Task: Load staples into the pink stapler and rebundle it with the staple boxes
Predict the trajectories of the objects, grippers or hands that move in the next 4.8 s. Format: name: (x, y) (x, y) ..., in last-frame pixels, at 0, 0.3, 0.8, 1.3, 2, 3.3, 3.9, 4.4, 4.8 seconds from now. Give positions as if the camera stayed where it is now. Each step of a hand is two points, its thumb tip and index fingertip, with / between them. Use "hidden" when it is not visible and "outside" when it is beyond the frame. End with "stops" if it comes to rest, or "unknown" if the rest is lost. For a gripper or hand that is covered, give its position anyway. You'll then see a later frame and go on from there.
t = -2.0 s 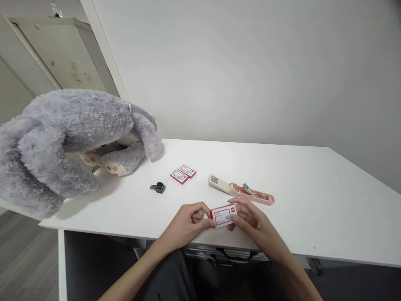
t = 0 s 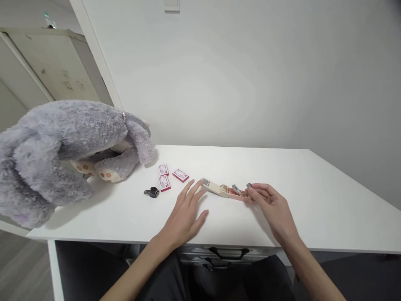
pink stapler: (229, 191) (230, 192) (230, 190) (229, 188) (223, 185) (217, 183) (216, 182) (220, 180) (222, 180)
strip of metal staples: (249, 185) (252, 182) (252, 162) (247, 164) (250, 163) hidden hidden hidden hidden
left hand: (206, 211)/(209, 192) (211, 208)/(213, 187) (209, 207)/(211, 188) (207, 206)/(210, 190) (202, 204)/(204, 190) (201, 203)/(203, 191) (201, 204)/(203, 190) (200, 202)/(202, 183) (205, 208)/(212, 186)
right hand: (249, 188)/(250, 188) (253, 183)/(251, 183) (253, 163)/(252, 162) (248, 165)/(249, 163) (255, 163)/(251, 164) (228, 181)/(224, 180) (226, 183)/(221, 181) (242, 165)/(238, 169) (228, 177)/(226, 174)

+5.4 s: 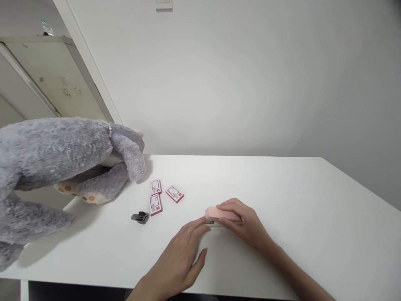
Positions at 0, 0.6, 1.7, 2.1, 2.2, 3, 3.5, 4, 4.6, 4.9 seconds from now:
pink stapler: (222, 217) (224, 207) (225, 203) (224, 204) (224, 206) stops
red and white staple box: (155, 204) (155, 204) (155, 204) (155, 204) (155, 204) (155, 204) (155, 204) (155, 204) (164, 204) (181, 219)
red and white staple box: (156, 186) (156, 186) (185, 195) (195, 202) (200, 205) (203, 213) (205, 218) (220, 216) (223, 224) (223, 224)
red and white staple box: (175, 194) (175, 194) (195, 195) (208, 205) (212, 207) (215, 214) (215, 217) hidden hidden hidden
left hand: (203, 249)/(215, 226) (175, 215)/(174, 199) (188, 215)/(189, 192) (208, 230)/(214, 206) (211, 236)/(218, 211) (204, 232)/(215, 216) (202, 229)/(206, 205) (214, 229)/(214, 201) (168, 210)/(163, 191) (187, 219)/(184, 202)
right hand: (222, 217)/(218, 210) (225, 211)/(221, 197) (224, 207)/(223, 190) (227, 207)/(225, 187) (227, 207)/(226, 187) (227, 203)/(226, 191) (226, 204)/(225, 193) (226, 204)/(225, 193) (230, 198)/(226, 193) (230, 199)/(226, 193)

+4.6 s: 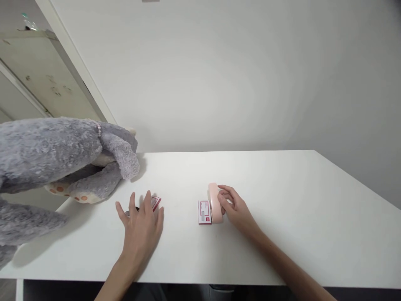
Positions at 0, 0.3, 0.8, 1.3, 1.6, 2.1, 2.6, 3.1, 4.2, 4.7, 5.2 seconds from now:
pink stapler: (216, 203) (215, 204) (215, 204) (217, 204) (217, 203) (216, 205) (218, 204) (217, 203) (211, 209) (227, 207) (262, 202)
red and white staple box: (155, 202) (172, 216) (183, 217) (204, 210) (204, 210) (204, 210) (204, 210) (204, 210) (204, 212) (220, 210) (251, 206)
black staple remover: (132, 212) (132, 212) (132, 212) (132, 212) (132, 212) (141, 211) (193, 197) (205, 194) (200, 197) (214, 196) (244, 192)
left hand: (160, 207)/(154, 190) (179, 216)/(176, 199) (182, 228)/(179, 198) (205, 225)/(199, 192) (165, 214)/(163, 198) (147, 231)/(139, 208) (184, 211)/(194, 193) (191, 203)/(203, 186) (165, 197)/(171, 188) stops
right hand: (220, 194)/(217, 189) (220, 195)/(217, 189) (220, 195)/(217, 189) (220, 194)/(217, 189) (221, 194)/(217, 190) (222, 195)/(218, 191) (221, 194)/(218, 191) (221, 193)/(217, 190) (164, 232)/(164, 222) (186, 232)/(189, 228) unknown

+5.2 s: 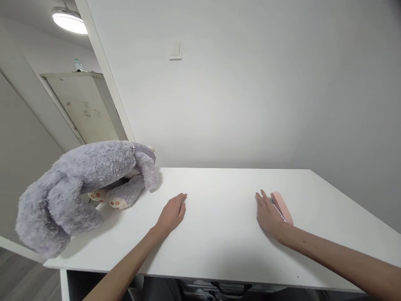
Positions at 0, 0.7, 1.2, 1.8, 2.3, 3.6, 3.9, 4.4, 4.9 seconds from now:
pink stapler: (265, 209) (303, 207) stops
red and white staple box: (256, 214) (296, 211) stops
black staple remover: (250, 202) (284, 200) stops
left hand: (184, 204)/(188, 196) (185, 204)/(188, 195) (193, 204)/(190, 190) (201, 192)/(196, 182) (202, 192)/(196, 182) unknown

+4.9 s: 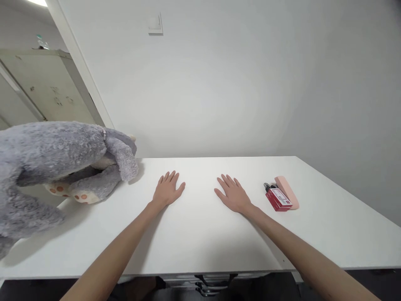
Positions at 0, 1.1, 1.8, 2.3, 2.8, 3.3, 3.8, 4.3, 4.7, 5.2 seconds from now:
pink stapler: (288, 192) (288, 192) (285, 192) (262, 188) (223, 195) (218, 198) stops
red and white staple box: (281, 196) (281, 196) (280, 197) (260, 197) (219, 205) (211, 207) (210, 206) (209, 205) (189, 195) (162, 188)
red and white staple box: (278, 201) (278, 201) (277, 202) (257, 202) (216, 211) (209, 214) (210, 212) (209, 210) (183, 196) (162, 194)
red and white staple box: (276, 204) (276, 204) (275, 206) (255, 206) (214, 215) (208, 218) (209, 218) (209, 216) (192, 204) (171, 189)
black staple remover: (269, 186) (269, 186) (268, 188) (249, 187) (212, 192) (207, 193) stops
left hand: (183, 184)/(178, 175) (181, 189)/(176, 180) (180, 195)/(178, 185) (180, 196)/(178, 185) (181, 196)/(178, 186) (180, 196)/(180, 187) (198, 215)/(196, 199) (211, 225)/(205, 199) (187, 207)/(182, 186) (164, 197)/(159, 182)

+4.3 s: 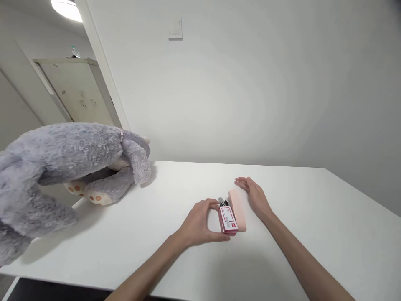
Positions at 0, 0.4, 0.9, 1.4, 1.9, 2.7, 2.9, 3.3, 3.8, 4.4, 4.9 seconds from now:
red and white staple box: (228, 218) (205, 205) (176, 194) (168, 191) (168, 198) stops
red and white staple box: (227, 224) (199, 205) (177, 201) stops
red and white staple box: (227, 231) (209, 216) (186, 197) stops
black staple remover: (223, 202) (223, 202) (223, 202) (223, 202) (223, 202) (223, 202) (222, 201) (212, 194) (195, 187) (191, 188) (191, 188)
left hand: (230, 243)/(222, 210) (202, 217)/(196, 193) (178, 203)/(172, 186) (169, 199)/(165, 184) (179, 208)/(179, 187) (195, 212)/(199, 198) (215, 218)/(222, 200) (213, 207)/(217, 190) (202, 200)/(200, 185) (221, 218)/(226, 206) (215, 213)/(219, 211)
right hand: (247, 177)/(238, 180) (247, 177)/(237, 181) (245, 179)/(236, 183) (246, 180)/(237, 184) (245, 180)/(237, 184) (243, 180)/(235, 184) (243, 180)/(235, 184) (243, 180)/(235, 184) (232, 189)/(226, 183) (221, 215)/(218, 187) (224, 211)/(220, 190)

